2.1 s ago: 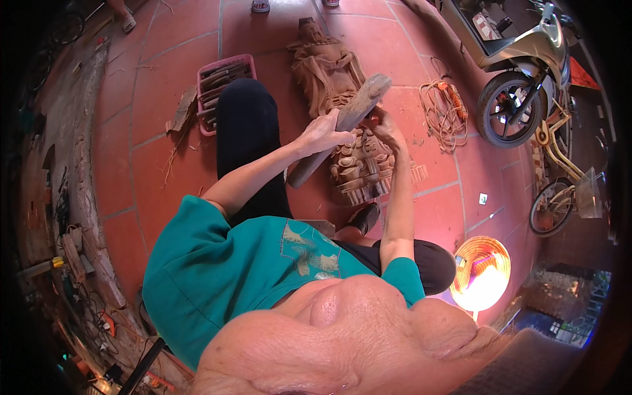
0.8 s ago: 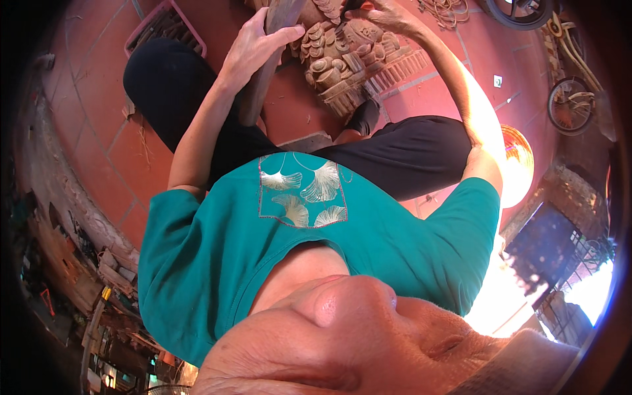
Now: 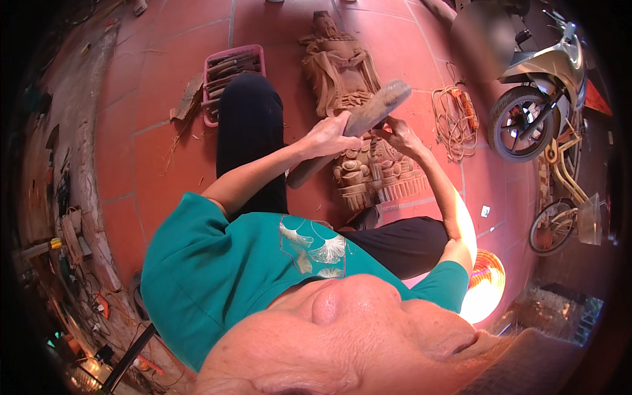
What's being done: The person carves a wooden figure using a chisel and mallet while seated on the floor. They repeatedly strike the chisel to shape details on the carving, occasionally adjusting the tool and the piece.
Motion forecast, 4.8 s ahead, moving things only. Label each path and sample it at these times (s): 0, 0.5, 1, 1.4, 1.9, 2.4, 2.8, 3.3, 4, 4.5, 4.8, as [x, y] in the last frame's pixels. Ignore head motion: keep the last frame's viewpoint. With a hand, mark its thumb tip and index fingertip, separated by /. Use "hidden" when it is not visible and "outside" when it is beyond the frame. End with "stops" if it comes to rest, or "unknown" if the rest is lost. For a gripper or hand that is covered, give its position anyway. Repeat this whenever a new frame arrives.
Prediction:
long wooden mallet: [354, 126] [353, 124] [339, 126] [347, 125] [350, 126] [348, 127] [344, 128] stops
dark-handled chisel: [379, 125] [383, 125] [385, 119] [380, 120] [381, 121] [392, 126] [386, 127] [386, 131] [395, 128] [385, 130] [379, 132]
right hand: [372, 131]/[373, 123] [371, 131]/[371, 119] [377, 125]/[378, 117] [373, 128]/[374, 113] [374, 128]/[375, 116] [386, 132]/[388, 124] [380, 135]/[380, 126] [382, 136]/[381, 128] [391, 135]/[390, 127] [378, 138]/[378, 129] [375, 142]/[375, 129]

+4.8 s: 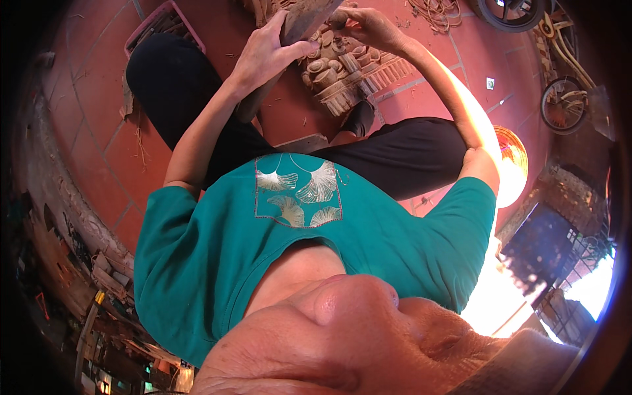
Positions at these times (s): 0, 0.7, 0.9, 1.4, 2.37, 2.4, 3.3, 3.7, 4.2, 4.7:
dark-handled chisel: [337, 21] [338, 21] [342, 18] [351, 10] [337, 20] [337, 18] [349, 11] [348, 14] [349, 14] [360, 9]
left hand: [315, 44]/[300, 20] [317, 48]/[299, 19] [311, 55]/[293, 30] [314, 47]/[296, 25] [307, 49]/[292, 29] [305, 51]/[290, 31] [314, 46]/[296, 24] [316, 45]/[299, 23] [319, 47]/[298, 27] [319, 44]/[300, 23]
right hand: [336, 33]/[330, 19] [337, 28]/[332, 19] [339, 32]/[334, 20] [344, 20]/[345, 9] [330, 28]/[328, 15] [329, 28]/[329, 16] [348, 17]/[347, 11] [348, 21]/[344, 13] [351, 22]/[346, 12] [354, 22]/[351, 8]

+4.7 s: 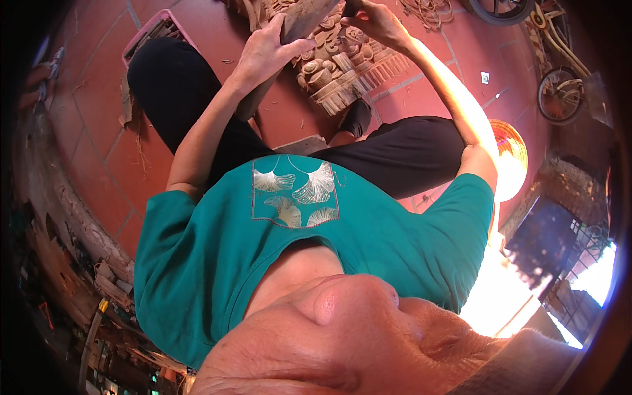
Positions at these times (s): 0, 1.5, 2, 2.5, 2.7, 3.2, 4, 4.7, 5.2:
long wooden mallet: [288, 38] [292, 37] [301, 34] [293, 37] [298, 38] [326, 33] [283, 2] [328, 20] [324, 21]
dark-handled chisel: [351, 9] [346, 11] [355, 9] [364, 8] [363, 9] hidden hidden outside outside
left hand: [311, 45]/[292, 25] [319, 43]/[298, 22] [323, 44]/[296, 24] [315, 44]/[291, 25] [320, 45]/[294, 29] [337, 54]/[310, 35] [305, 21]/[280, 15] [340, 47]/[307, 17] [126, 97]/[119, 86]
right hand: [345, 22]/[341, 9] [340, 18]/[346, 11] [339, 17]/[337, 5] [355, 15]/[360, 9] [353, 16]/[358, 11] [359, 21]/[355, 10] outside outside outside

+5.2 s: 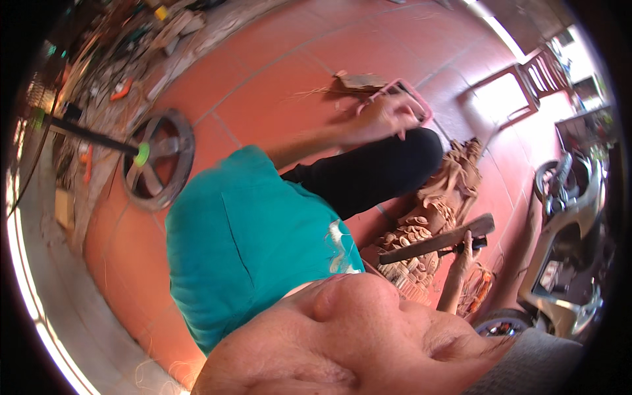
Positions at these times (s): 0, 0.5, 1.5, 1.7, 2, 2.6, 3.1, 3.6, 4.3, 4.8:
long wooden mallet: [437, 243] [448, 248] [446, 257] [447, 249] [446, 248] [446, 245] [448, 249] [448, 254] [445, 253] [446, 239]
dark-handled chisel: [469, 246] [473, 252] [473, 261] [470, 255] [469, 255] [469, 251] [472, 256] [471, 266] [461, 272] [460, 273]
black pedestal fan: [94, 137] [94, 137] [98, 132] [93, 137] [94, 133] [100, 131] [113, 133] stops
left hand: [415, 121]/[421, 114] [218, 140]/[215, 138] [193, 160]/[181, 161] [191, 162]/[180, 162] [193, 156]/[183, 156] [201, 149]/[194, 150] [233, 127]/[226, 128] [468, 175]/[478, 167] [434, 269]/[446, 250] [435, 253]/[443, 239]
right hand: [469, 234]/[473, 232] [477, 237]/[480, 238] [477, 246]/[484, 246] [475, 239]/[480, 240] [472, 238]/[475, 241] [472, 235]/[478, 236] [477, 239]/[480, 242] [477, 249]/[480, 253] [475, 259]/[472, 256] [471, 259]/[470, 261]

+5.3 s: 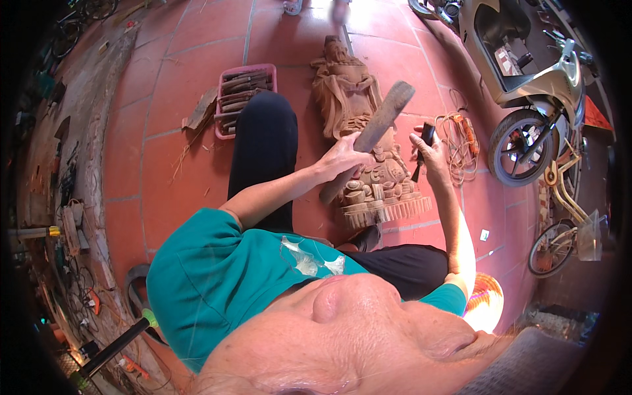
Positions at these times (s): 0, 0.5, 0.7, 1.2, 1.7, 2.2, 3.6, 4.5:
long wooden mallet: [368, 140] [359, 137] [358, 138] [354, 139] [356, 141] [354, 141] [342, 150] [342, 155]
dark-handled chisel: [423, 149] [402, 158] [407, 147] [410, 131] [397, 154] [397, 156] [413, 139] [400, 127]
left hand: [373, 161]/[373, 142] [369, 154]/[365, 143] [368, 155]/[365, 144] [365, 155]/[363, 144] [366, 157]/[363, 146] [363, 157]/[360, 146] [353, 163]/[346, 154] [350, 170]/[345, 159]
right hand: [412, 134]/[415, 130] [399, 170]/[394, 156] [394, 156]/[394, 140] [397, 136]/[401, 120] [391, 169]/[392, 156] [391, 170]/[392, 156] [409, 128]/[406, 130] [393, 118]/[395, 120]

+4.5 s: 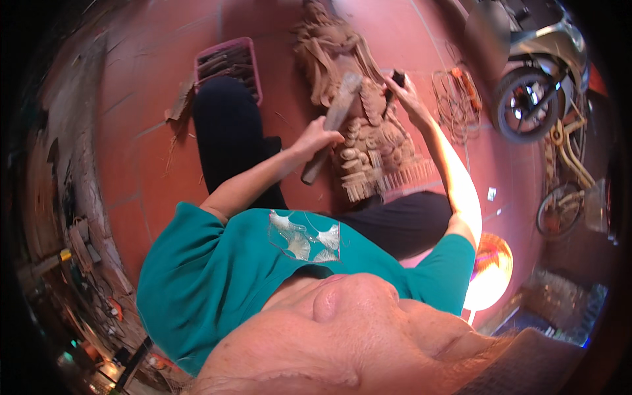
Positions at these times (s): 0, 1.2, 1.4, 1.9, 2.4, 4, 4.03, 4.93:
long wooden mallet: [333, 122] [327, 128] [326, 128] [326, 128] [324, 108] [340, 121] stops
dark-handled chisel: [394, 87] [374, 75] [374, 74] [363, 77] [364, 80] hidden hidden hidden
left hand: [343, 138]/[337, 126] [335, 143]/[327, 135] [336, 142]/[328, 135] [334, 141]/[328, 132] [339, 119]/[325, 106] [342, 139]/[334, 115] stops
right hand: [385, 77]/[388, 79] [369, 79]/[370, 66] [365, 83]/[365, 71] [357, 87]/[355, 75] [357, 89]/[359, 78] [364, 92]/[359, 85] stops

